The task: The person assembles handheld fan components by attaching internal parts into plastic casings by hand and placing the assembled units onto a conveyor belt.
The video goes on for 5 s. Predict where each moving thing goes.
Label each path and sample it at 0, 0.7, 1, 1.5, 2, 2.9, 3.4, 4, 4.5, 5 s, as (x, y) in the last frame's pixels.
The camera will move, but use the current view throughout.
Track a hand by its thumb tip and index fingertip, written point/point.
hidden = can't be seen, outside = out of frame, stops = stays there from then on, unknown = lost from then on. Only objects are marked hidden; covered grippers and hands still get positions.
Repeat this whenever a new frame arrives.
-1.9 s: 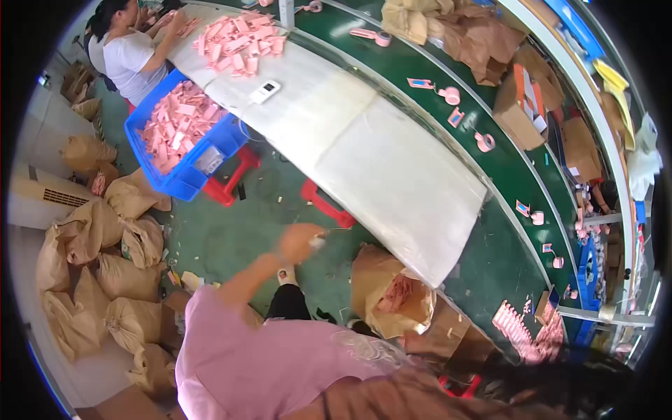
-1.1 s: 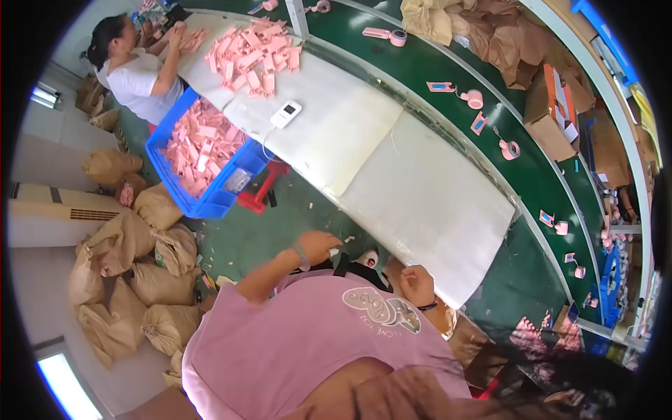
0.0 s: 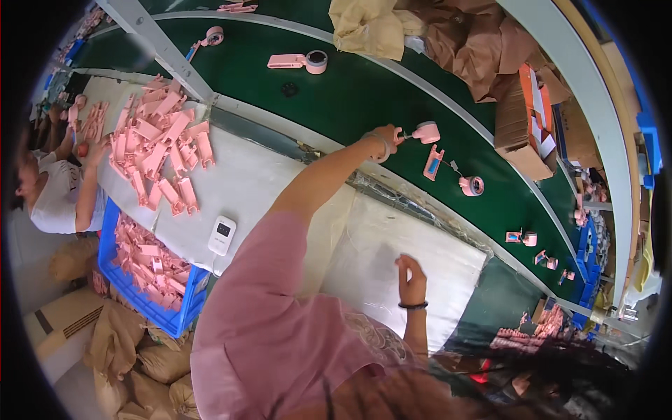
pink handheld fan with open handle casing: (414, 133) (383, 290) (383, 316) (388, 310) (398, 316) (395, 326) (393, 311) (394, 319) (386, 319) (384, 326)
left hand: (395, 148)/(394, 138) (354, 260)/(371, 247) (370, 283)/(389, 271) (385, 288)/(388, 283) (383, 308)/(398, 294) (392, 313)/(403, 301) (390, 301)/(391, 291) (390, 309)/(392, 299) (380, 309)/(383, 301) (380, 315)/(385, 304)
right hand: (402, 264)/(403, 256) (382, 291)/(380, 284) (376, 309)/(377, 305) (405, 298)/(410, 295) (397, 307)/(402, 309) (394, 309)/(400, 312) (389, 300)/(395, 299) (386, 306)/(393, 307) (381, 307)/(385, 310) (379, 312)/(384, 315)

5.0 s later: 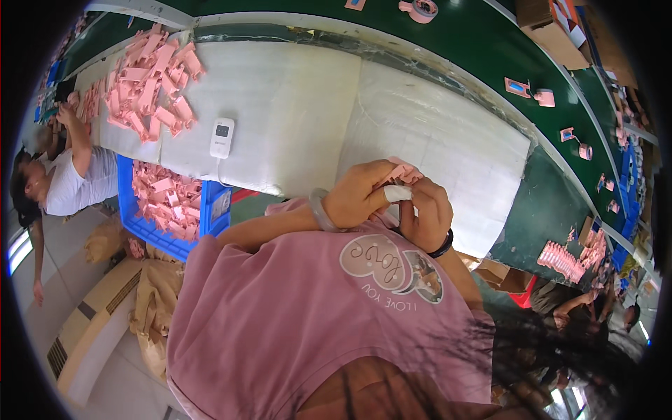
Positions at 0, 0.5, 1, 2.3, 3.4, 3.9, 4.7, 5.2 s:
pink handheld fan with open handle casing: (400, 178) (378, 175) (293, 12) (192, 1) stops
pink handheld fan with open handle casing: (404, 7) (404, 7) (404, 7) (395, 126) (428, 142) (431, 150) (427, 140) (423, 114)
left hand: (406, 190)/(411, 177) (390, 145)/(401, 156) outside (383, 115)/(392, 93) (411, 162)/(428, 138) (404, 170)/(439, 148) (421, 162)/(432, 136) (416, 143)/(425, 134)
right hand: (406, 191)/(411, 190) (396, 169)/(402, 153) (389, 153)/(388, 145) (406, 146)/(405, 137) (428, 159)/(436, 153) (428, 164)/(436, 159) (429, 159)/(434, 154) (422, 149)/(427, 146)

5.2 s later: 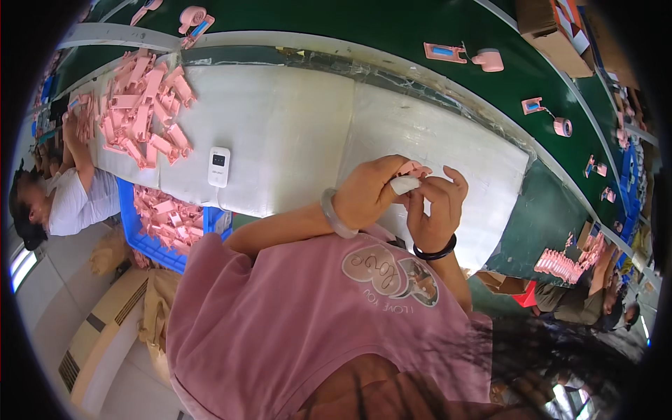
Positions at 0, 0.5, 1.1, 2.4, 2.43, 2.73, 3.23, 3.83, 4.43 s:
pink handheld fan with open handle casing: (412, 174) (351, 26) outside stops
pink handheld fan with open handle casing: (466, 57) (455, 50) (435, 78) (400, 207) (400, 207) (402, 211) (407, 204) (411, 217) (411, 213)
left hand: (409, 181)/(418, 170) (344, 18)/(346, 6) (382, 102)/(395, 55) (395, 176)/(416, 167) (394, 175)/(415, 167) (387, 179)/(415, 165) (379, 200)/(415, 179) (386, 212)/(421, 190) (412, 212)/(422, 188)
right hand: (415, 185)/(419, 184) (458, 60)/(458, 43) (450, 89)/(446, 75) (432, 191)/(435, 188) (432, 190)/(435, 187) (429, 194)/(433, 194) (413, 201)/(419, 198) (419, 202)/(423, 199) (419, 204)/(423, 200)

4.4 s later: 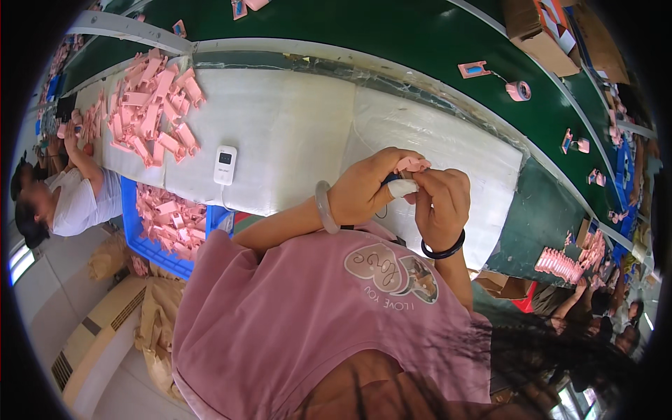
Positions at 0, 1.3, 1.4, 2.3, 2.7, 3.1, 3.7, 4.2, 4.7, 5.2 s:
pink handheld fan with open handle casing: (407, 170) (361, 2) (317, 0) stops
pink handheld fan with open handle casing: (497, 80) (479, 67) (478, 67) (421, 177) (446, 221) (500, 273) (510, 293) (466, 294) (445, 284) (495, 262)
left hand: (409, 186)/(418, 163) (336, 17)/(332, 1) (337, 20)/(335, 1) (414, 165)/(424, 174) (416, 192)/(428, 175) (450, 237)/(466, 217) (464, 261)/(481, 240) (435, 264)/(459, 246) (439, 250)/(453, 240) (471, 237)/(478, 227)
right hand: (416, 183)/(419, 175) (476, 76)/(478, 67) (477, 76)/(478, 69) (436, 162)/(438, 144) (452, 202)/(458, 201) (470, 236)/(478, 237) (482, 253)/(489, 256) (456, 255)/(462, 257) (448, 252)/(452, 254) (473, 241)/(479, 241)

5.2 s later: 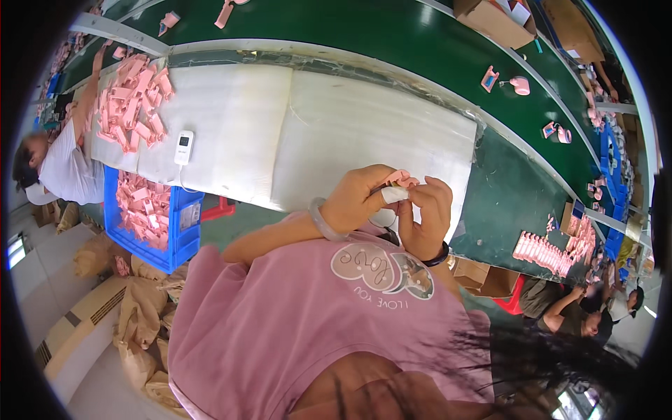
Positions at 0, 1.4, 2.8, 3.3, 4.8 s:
pink handheld fan with open handle casing: (398, 184) (405, 223) (406, 217) (415, 185) (406, 182)
left hand: (399, 188)/(408, 179) (408, 217)/(418, 198) (407, 220)/(418, 201) (409, 207)/(419, 187) (402, 209)/(418, 190)
right hand: (406, 197)/(408, 192) (412, 219)/(415, 215) (414, 220)/(415, 217) (413, 208)/(416, 202) (409, 212)/(412, 204)

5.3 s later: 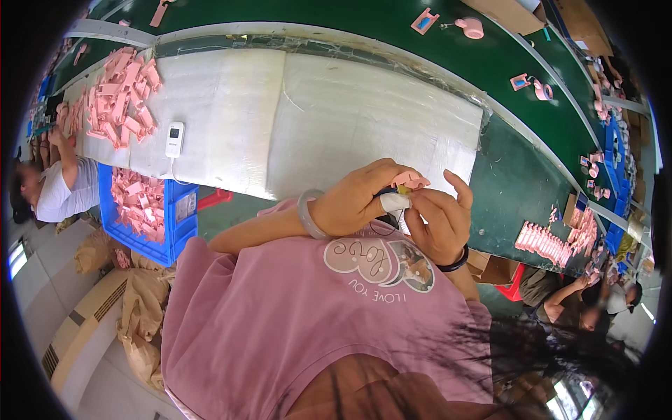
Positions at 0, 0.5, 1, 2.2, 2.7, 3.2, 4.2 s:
pink handheld fan with open handle casing: (405, 186) (407, 164) (392, 22) outside stops
pink handheld fan with open handle casing: (449, 24) (449, 24) (449, 24) (342, 196) (348, 226) (332, 218) (355, 239)
left hand: (405, 199)/(421, 180) (398, 179)/(410, 171) (380, 27)/(385, 25) (383, 143)/(390, 155) (371, 184)/(374, 171) (383, 160)/(375, 145) (374, 179)/(394, 148)
right hand: (411, 202)/(414, 197) (405, 190)/(407, 189) (432, 60)/(429, 47) (389, 159)/(386, 151) (402, 162)/(398, 156) (406, 163)/(403, 154) (408, 179)/(414, 174)

